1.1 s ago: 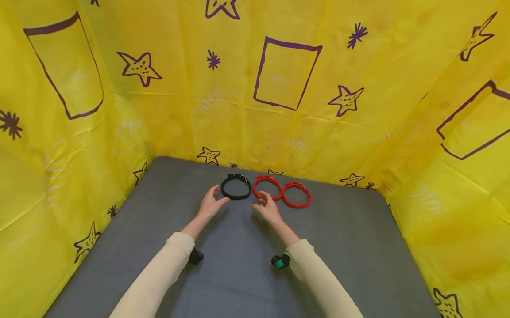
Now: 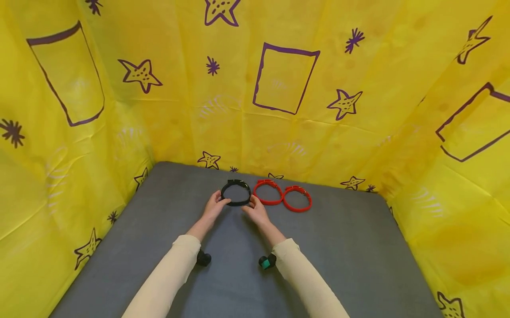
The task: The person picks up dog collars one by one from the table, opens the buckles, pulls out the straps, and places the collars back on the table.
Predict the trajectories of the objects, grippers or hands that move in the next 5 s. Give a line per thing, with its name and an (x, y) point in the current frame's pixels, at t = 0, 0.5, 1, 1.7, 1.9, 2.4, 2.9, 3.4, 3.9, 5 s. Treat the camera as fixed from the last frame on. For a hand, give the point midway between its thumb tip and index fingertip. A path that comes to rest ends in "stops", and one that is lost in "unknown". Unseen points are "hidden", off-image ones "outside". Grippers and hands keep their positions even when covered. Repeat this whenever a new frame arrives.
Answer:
black dog collar: (236, 193) (234, 200) (238, 207) (247, 210) (250, 211) (256, 216) (258, 220) (259, 225) (260, 228) (260, 230)
left hand: (220, 196) (216, 203) (219, 208) (229, 211) (232, 211) (239, 217) (241, 221) (243, 226) (243, 227) (253, 226)
right hand: (244, 202) (245, 203) (248, 211) (256, 218) (260, 219) (266, 223) (269, 219) (268, 218) (269, 223) (266, 223)

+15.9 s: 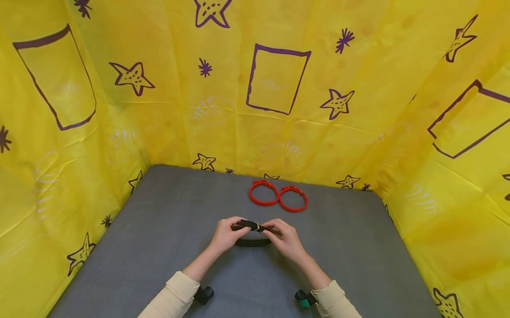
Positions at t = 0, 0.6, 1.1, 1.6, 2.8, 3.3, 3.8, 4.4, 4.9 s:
right hand: (261, 232) (261, 233) (255, 232) (255, 232) (255, 232) (255, 232) (254, 234) (260, 233) (272, 230)

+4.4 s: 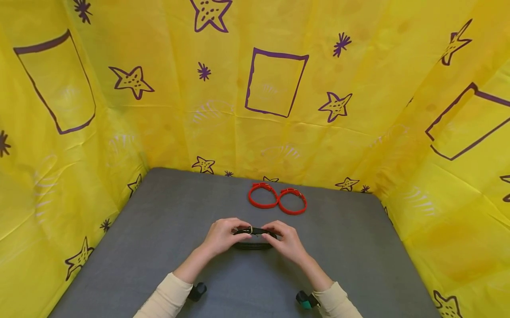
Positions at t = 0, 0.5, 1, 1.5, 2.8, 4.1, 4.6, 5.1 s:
black dog collar: (253, 241) (253, 245) (256, 244) (264, 231) stops
left hand: (247, 234) (238, 227) (224, 219) (215, 212) (209, 215) (214, 227) (216, 227) (226, 218)
right hand: (259, 236) (271, 233) (288, 226) (305, 222) (315, 230) (311, 231) (311, 231) (299, 225)

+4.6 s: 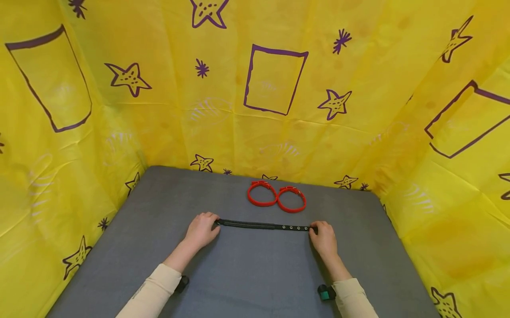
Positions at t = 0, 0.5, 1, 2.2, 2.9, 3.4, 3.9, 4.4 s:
left hand: (215, 225) (225, 217) (231, 210) (246, 198) (248, 199) (243, 194) stops
right hand: (310, 229) (298, 224) (282, 214) (272, 204) (271, 204) (271, 203) (271, 201) (266, 203)

